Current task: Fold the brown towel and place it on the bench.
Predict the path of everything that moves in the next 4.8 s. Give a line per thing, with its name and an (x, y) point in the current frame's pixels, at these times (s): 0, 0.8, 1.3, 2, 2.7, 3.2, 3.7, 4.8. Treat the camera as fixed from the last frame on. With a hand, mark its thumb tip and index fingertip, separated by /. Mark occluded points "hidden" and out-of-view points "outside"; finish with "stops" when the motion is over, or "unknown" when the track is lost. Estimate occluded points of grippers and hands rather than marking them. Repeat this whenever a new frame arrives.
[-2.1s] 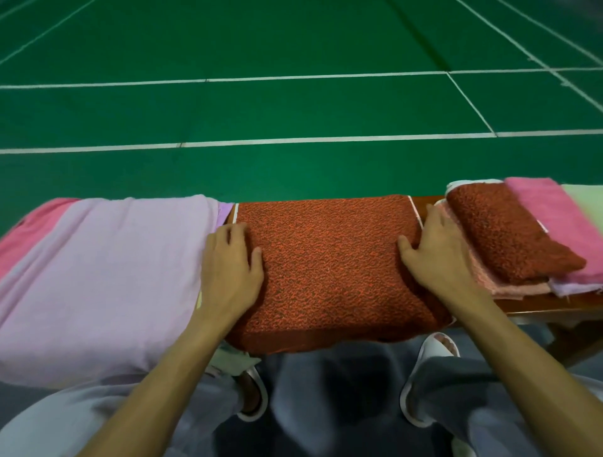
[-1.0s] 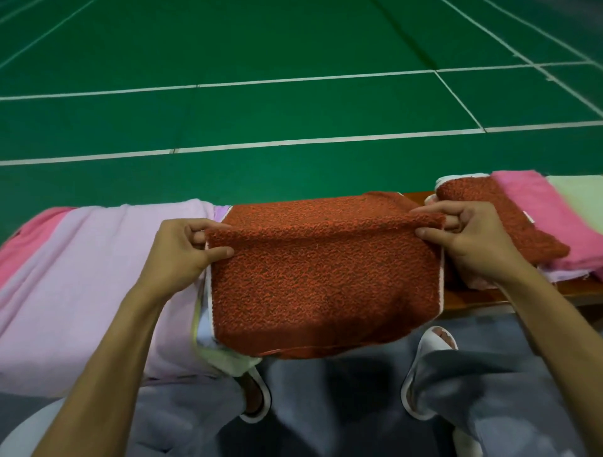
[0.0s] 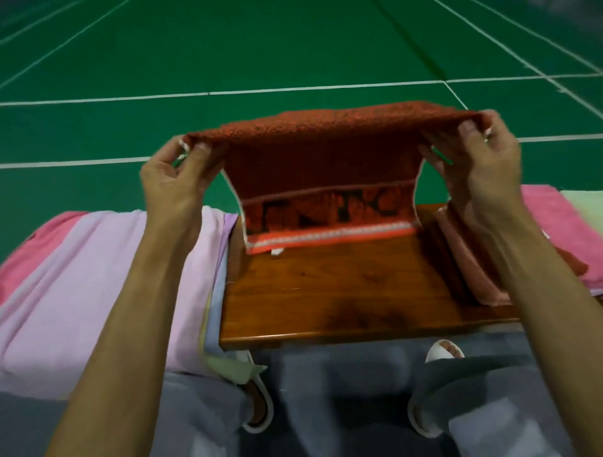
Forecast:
brown towel: (330, 165) (336, 285) (332, 271) (335, 282) (336, 279) (336, 278) (332, 279) (332, 264)
left hand: (211, 145)/(217, 141) (259, 339)/(257, 337) (324, 273)/(318, 240) (266, 257)/(239, 241) (253, 257)/(242, 221) (236, 243)/(241, 228) (234, 243)/(235, 234) (223, 305)/(245, 296)
right hand: (451, 130)/(457, 129) (426, 307)/(444, 317) (331, 275)/(327, 241) (397, 246)/(423, 235) (409, 246)/(408, 204) (426, 228)/(415, 205) (416, 231)/(413, 213) (453, 285)/(431, 280)

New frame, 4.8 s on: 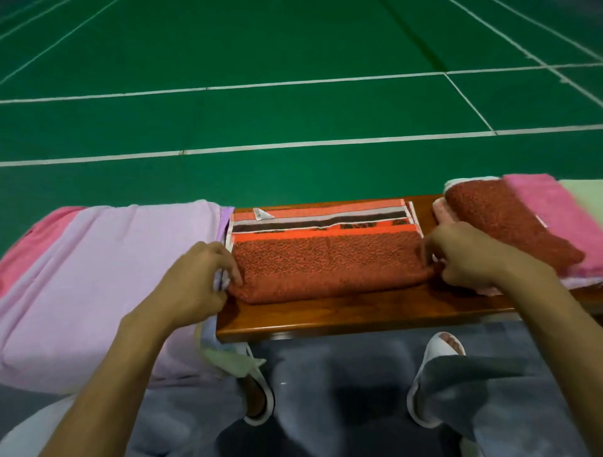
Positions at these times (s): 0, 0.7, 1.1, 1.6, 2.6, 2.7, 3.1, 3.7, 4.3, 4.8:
brown towel: (328, 254) (331, 257) (333, 256) (355, 250) (314, 255) (312, 255) (315, 255) (318, 246) (320, 271) (316, 255)
left hand: (219, 296)/(241, 287) (301, 241)/(294, 215) (282, 236)/(268, 208) (354, 250)/(334, 217) (283, 226)/(269, 206) (290, 221)/(268, 187) (308, 250)/(300, 218) (312, 286)/(316, 245) (285, 308)/(298, 295) (278, 231)/(277, 249)
right hand: (449, 274)/(427, 270) (356, 236)/(356, 211) (389, 225)/(419, 204) (414, 218)/(407, 206) (338, 225)/(337, 196) (331, 229)/(333, 198) (322, 256)/(325, 218) (324, 297)/(326, 244) (374, 312)/(356, 291) (347, 227)/(371, 249)

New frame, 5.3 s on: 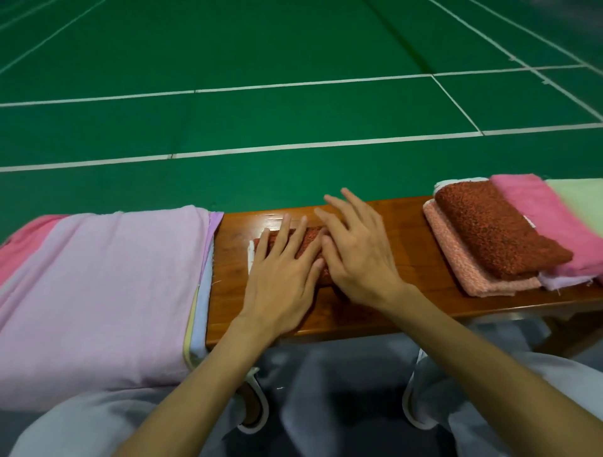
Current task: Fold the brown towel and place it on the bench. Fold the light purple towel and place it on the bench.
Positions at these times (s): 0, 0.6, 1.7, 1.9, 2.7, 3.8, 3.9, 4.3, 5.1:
brown towel: (306, 250) (312, 258) (404, 191) (483, 170) outside outside outside outside hidden
left hand: (319, 256)/(320, 229) (281, 247)/(283, 226) (355, 183)/(364, 155) (428, 156)/(449, 131) outside outside outside outside (95, 261)/(94, 242)
right hand: (325, 235)/(320, 211) (345, 247)/(342, 222) (449, 189)/(457, 137) (536, 169)/(554, 123) outside outside outside outside (206, 258)/(213, 246)

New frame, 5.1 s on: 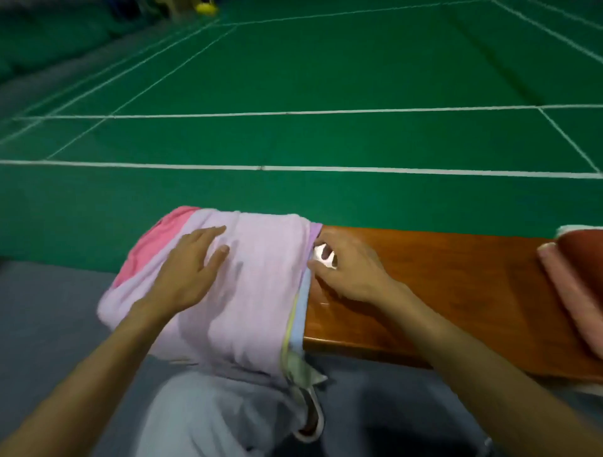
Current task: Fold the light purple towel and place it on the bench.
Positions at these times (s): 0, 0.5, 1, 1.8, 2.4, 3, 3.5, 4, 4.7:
light purple towel: (240, 287) (231, 290) (251, 287) (391, 307) (393, 305) (398, 305) (404, 301) (411, 303) (420, 287)
left hand: (226, 249)/(222, 233) (159, 261)/(149, 255) (205, 255)/(186, 266) (353, 244)/(357, 254) (392, 282)/(367, 247) (336, 263)/(308, 257) (340, 263)/(326, 232) (327, 266)/(327, 243) (336, 208)/(326, 217)
right hand: (311, 262)/(315, 252) (295, 257)/(296, 265) (340, 237)/(333, 243) (529, 220)/(529, 225) (420, 283)/(425, 245) (481, 269)/(517, 267) (501, 267)/(510, 222) (538, 274)/(524, 254) (547, 212)/(536, 215)

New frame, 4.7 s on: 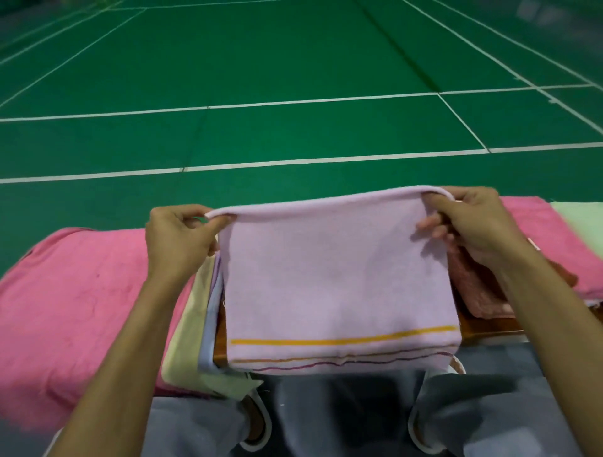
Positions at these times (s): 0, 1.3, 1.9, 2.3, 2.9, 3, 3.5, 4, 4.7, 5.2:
light purple towel: (337, 278) (329, 296) (322, 289) (325, 294) (329, 293) (331, 294) (337, 297) (338, 286) (329, 278) (323, 278)
left hand: (232, 214)/(223, 224) (240, 365)/(236, 363) (313, 286)/(307, 253) (263, 281)/(249, 249) (251, 270)/(231, 279) (250, 265)/(236, 275) (239, 276)/(243, 248) (234, 242)/(230, 247) (221, 318)/(234, 312) (319, 264)/(314, 230)
right hand: (426, 195)/(418, 199) (425, 340)/(432, 339) (320, 292)/(321, 253) (381, 269)/(387, 236) (393, 262)/(402, 263) (397, 255)/(405, 256) (418, 256)/(407, 236) (441, 230)/(444, 240) (457, 286)/(415, 276) (323, 266)/(323, 230)

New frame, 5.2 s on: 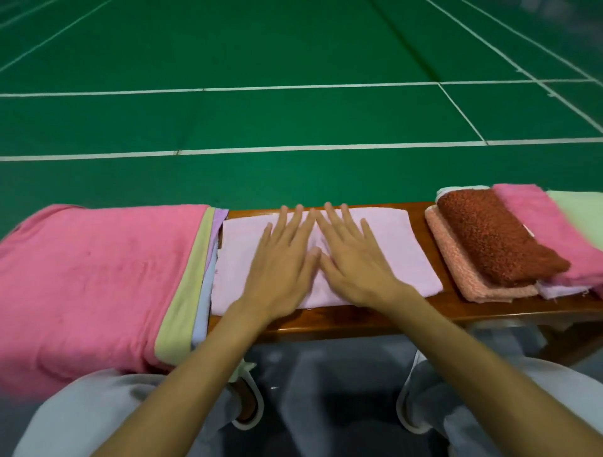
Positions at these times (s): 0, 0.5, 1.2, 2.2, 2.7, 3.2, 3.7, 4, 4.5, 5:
light purple towel: (318, 259) (320, 262) (334, 258) (332, 265) (315, 254) (305, 259) (296, 258) (307, 257) (307, 262) (310, 278)
left hand: (315, 245)/(310, 211) (280, 252)/(269, 222) (334, 256)/(323, 222) (308, 180)/(343, 201) (296, 247)/(297, 231) (248, 229)/(238, 202) (272, 247)/(256, 219) (288, 256)/(284, 218) (314, 326)/(297, 251) (274, 312)/(284, 289)
right hand: (319, 247)/(320, 212) (359, 243)/(373, 213) (386, 237)/(414, 236) (321, 227)/(336, 161) (350, 216)/(356, 184) (332, 229)/(338, 197) (312, 253)/(313, 221) (326, 249)/(324, 217) (317, 326)/(324, 246) (358, 316)/(337, 281)

